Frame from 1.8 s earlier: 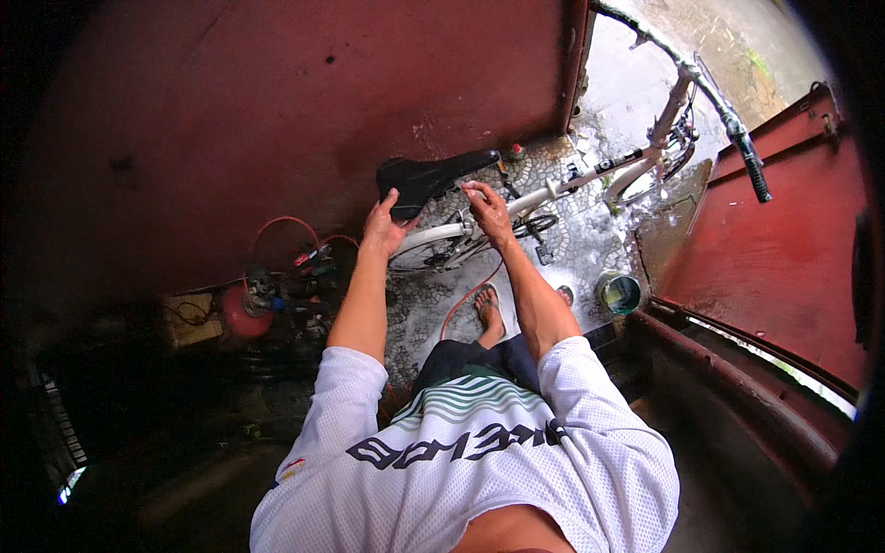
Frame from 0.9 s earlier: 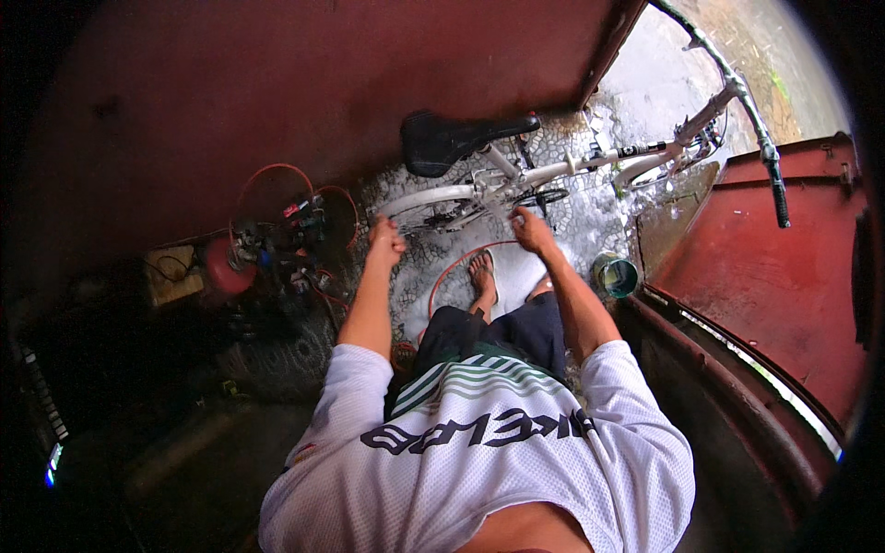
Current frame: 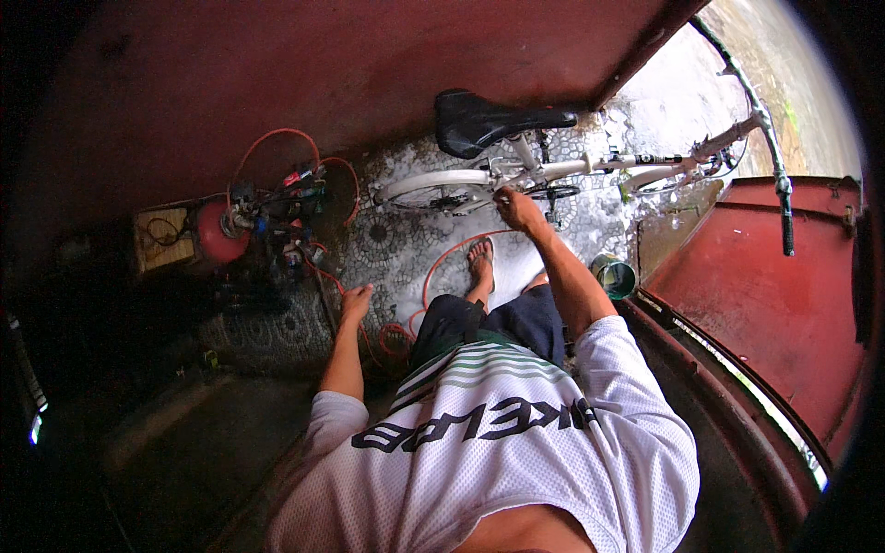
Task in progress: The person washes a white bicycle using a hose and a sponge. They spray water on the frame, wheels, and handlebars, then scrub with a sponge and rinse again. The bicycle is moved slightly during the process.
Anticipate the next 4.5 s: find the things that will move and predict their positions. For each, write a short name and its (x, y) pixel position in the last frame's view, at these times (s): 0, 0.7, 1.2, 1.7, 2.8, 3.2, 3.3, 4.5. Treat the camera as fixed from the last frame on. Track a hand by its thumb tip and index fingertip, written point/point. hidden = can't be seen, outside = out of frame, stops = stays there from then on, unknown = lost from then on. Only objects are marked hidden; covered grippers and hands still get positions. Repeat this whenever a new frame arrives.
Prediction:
orange water hose: (447, 254) (432, 260) (433, 262) (433, 260) (500, 247) (460, 257) (450, 256) (459, 278)
left hand: (370, 282)/(367, 290) (366, 295)/(364, 305) (374, 290)/(371, 295) (410, 275)/(408, 275) (403, 235)/(399, 230) (348, 245)/(347, 242) (327, 243)/(328, 242) (283, 268)/(285, 264)
right hand: (498, 202)/(498, 196) (446, 207)/(443, 198) (441, 214)/(438, 207) (440, 220)/(440, 213) (526, 244)/(526, 237) (490, 232)/(493, 225) (471, 225)/(476, 218) (391, 247)/(402, 240)

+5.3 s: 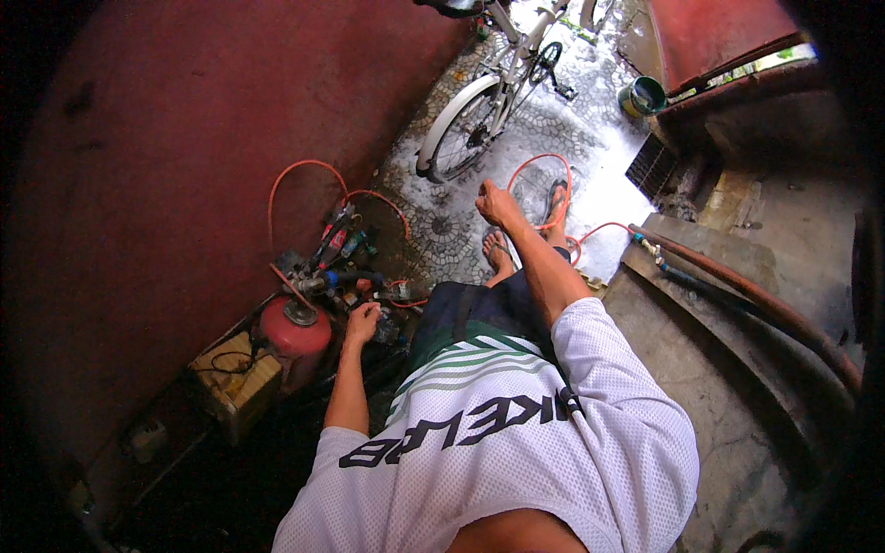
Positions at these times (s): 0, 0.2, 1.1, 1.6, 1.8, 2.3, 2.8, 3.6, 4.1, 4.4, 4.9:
white folding bicycle: (530, 46) (530, 46) (530, 46) (530, 46) (530, 46) (522, 44) (518, 53) (526, 51) (526, 49) (527, 48) (517, 58)
orange water hose: (556, 156) (564, 158) (577, 161) (583, 157) (588, 156) (604, 145) (608, 138) (598, 146) (591, 141) (590, 140) (585, 134)
left hand: (378, 307)/(378, 303) (378, 307)/(378, 303) (374, 305)/(372, 303) (373, 307)/(374, 305) (382, 290)/(381, 284) outside outside outside outside outside outside
right hand: (480, 198)/(484, 190) (492, 199)/(497, 192) (504, 152)/(509, 147) (528, 129)/(533, 127) (537, 129)/(541, 127) (548, 126)/(551, 126) (538, 129)/(540, 129) (517, 157)/(519, 154) (505, 147)/(507, 144) (500, 147)/(502, 144) (497, 144)/(498, 139)

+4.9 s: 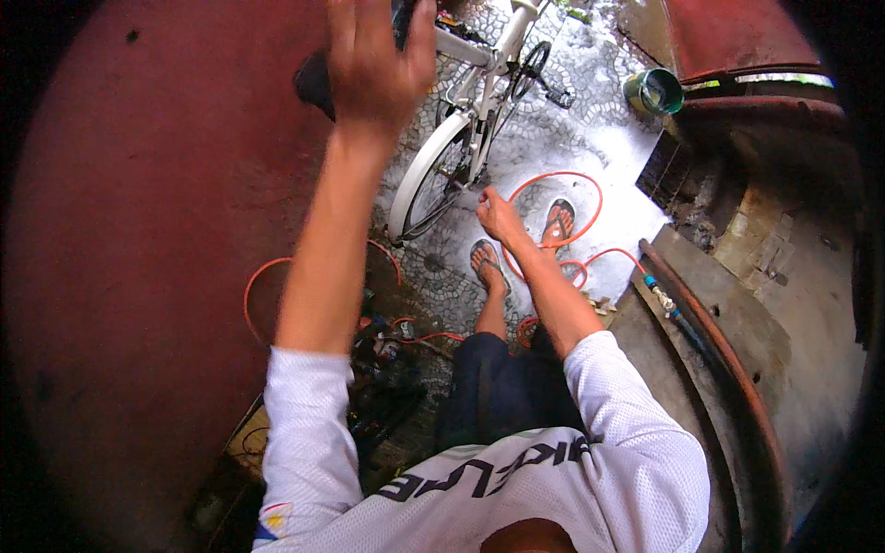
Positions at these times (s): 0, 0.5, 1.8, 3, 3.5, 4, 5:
orange water hose: (592, 181) (597, 167) (605, 159) (601, 153) stops
left hand: (430, 1)/outside (455, 202)/(448, 175) (454, 202)/(443, 176) (453, 200)/(442, 169) (457, 202)/(445, 167) (459, 200)/(445, 172) (467, 203)/(445, 168)
right hand: (482, 203)/(483, 194) (512, 209)/(513, 201) (515, 200)/(516, 193) (492, 206)/(493, 197) (494, 202)/(495, 194) (497, 203)/(499, 194) (481, 201)/(483, 193)

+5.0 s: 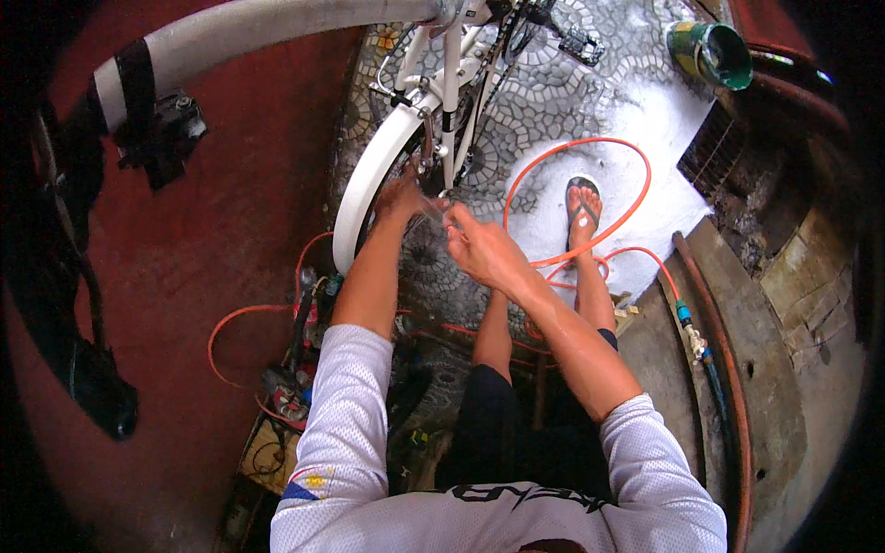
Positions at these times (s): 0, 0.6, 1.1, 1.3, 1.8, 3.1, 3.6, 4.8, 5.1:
white folding bicycle: (459, 21) (459, 21) (459, 21) (459, 21) (459, 21) (459, 21) (459, 21) (464, 39) (467, 33)
orange water hose: (637, 152) (654, 166) (679, 173) (583, 165) (578, 259) (499, 308) (526, 296) (488, 316) (485, 320)
green bucket: (709, 53) (709, 53) (709, 53) (709, 53) (707, 64) (639, 143) (614, 151) (539, 209) (539, 209)
yellow sponge: hidden hidden hidden hidden hidden hidden (626, 149) (420, 193) hidden
left hand: (443, 211)/(410, 160) (436, 210)/(396, 195) (487, 156)/(510, 175) (600, 161)/(624, 175) (520, 205)/(541, 218) (406, 279)/(405, 272) (410, 231)/(408, 230) (401, 241)/(386, 233) (399, 238)/(385, 231)
right hand: (453, 235)/(456, 220) (498, 239)/(498, 223) (532, 213)/(530, 196) (635, 107)/(636, 100) (700, 93)/(699, 88) (619, 151)/(623, 138) (630, 168)/(640, 143) (434, 193)/(406, 186) (432, 162)/(422, 154)

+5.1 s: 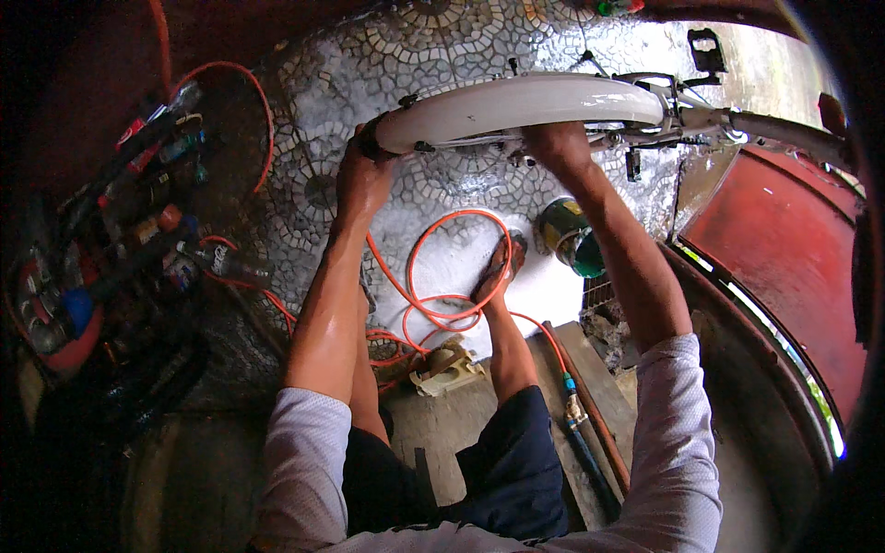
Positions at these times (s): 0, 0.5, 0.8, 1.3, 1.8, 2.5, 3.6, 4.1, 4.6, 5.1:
yellow sponge: hidden hidden hidden hidden hidden hidden (574, 239) (568, 217) (541, 131) hidden
left hand: (397, 148)/(386, 125) (389, 150)/(378, 130) (378, 149)/(363, 130) (389, 148)/(373, 129) (323, 182)/(304, 198) (384, 167)/(366, 137) (401, 157)/(366, 109) (399, 157)/(373, 97) (410, 162)/(386, 128) (406, 156)/(382, 133)
right hand: (524, 120)/(519, 105) (525, 122)/(519, 104) (499, 113)/(492, 102) (514, 126)/(501, 110) (504, 128)/(507, 106) (513, 126)/(513, 112) (589, 270)/(576, 254) (579, 256)/(574, 234) (555, 147)/(545, 121) (503, 130)/(501, 104)

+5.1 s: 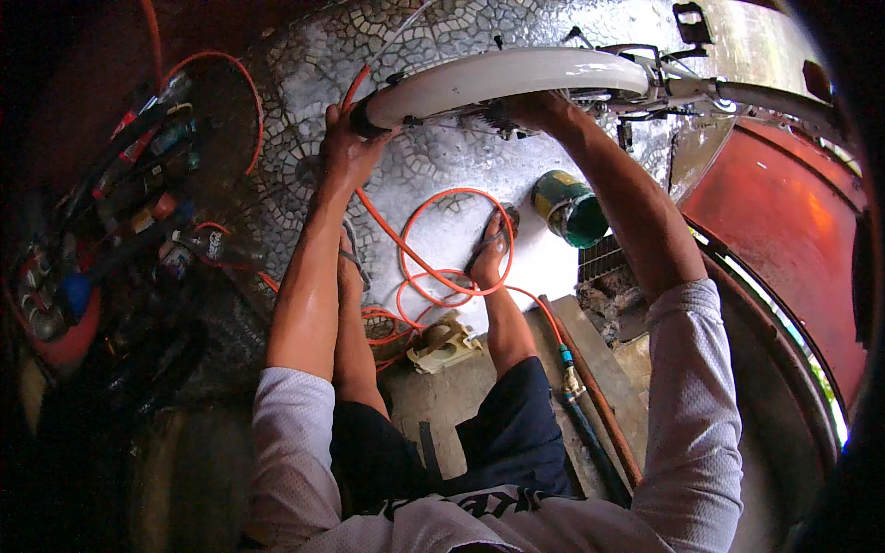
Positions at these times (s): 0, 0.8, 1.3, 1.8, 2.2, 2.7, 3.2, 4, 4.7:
yellow sponge: hidden hidden hidden hidden hidden (568, 198) (550, 182) (498, 113) (497, 113)
left hand: (396, 129)/(371, 109) (389, 133)/(360, 110) (400, 129)/(369, 101) (394, 130)/(365, 103) (381, 141)/(362, 96) (387, 140)/(362, 90) (377, 141)/(351, 116) (393, 133)/(363, 110) (390, 139)/(369, 100)
right hand: (490, 102)/(488, 78) (494, 99)/(493, 87) (484, 124)/(477, 105) (485, 114)/(474, 100) (509, 87)/(508, 70) (578, 233)/(576, 214) (563, 218)/(561, 185) (506, 118)/(485, 102) (502, 136)/(493, 112)

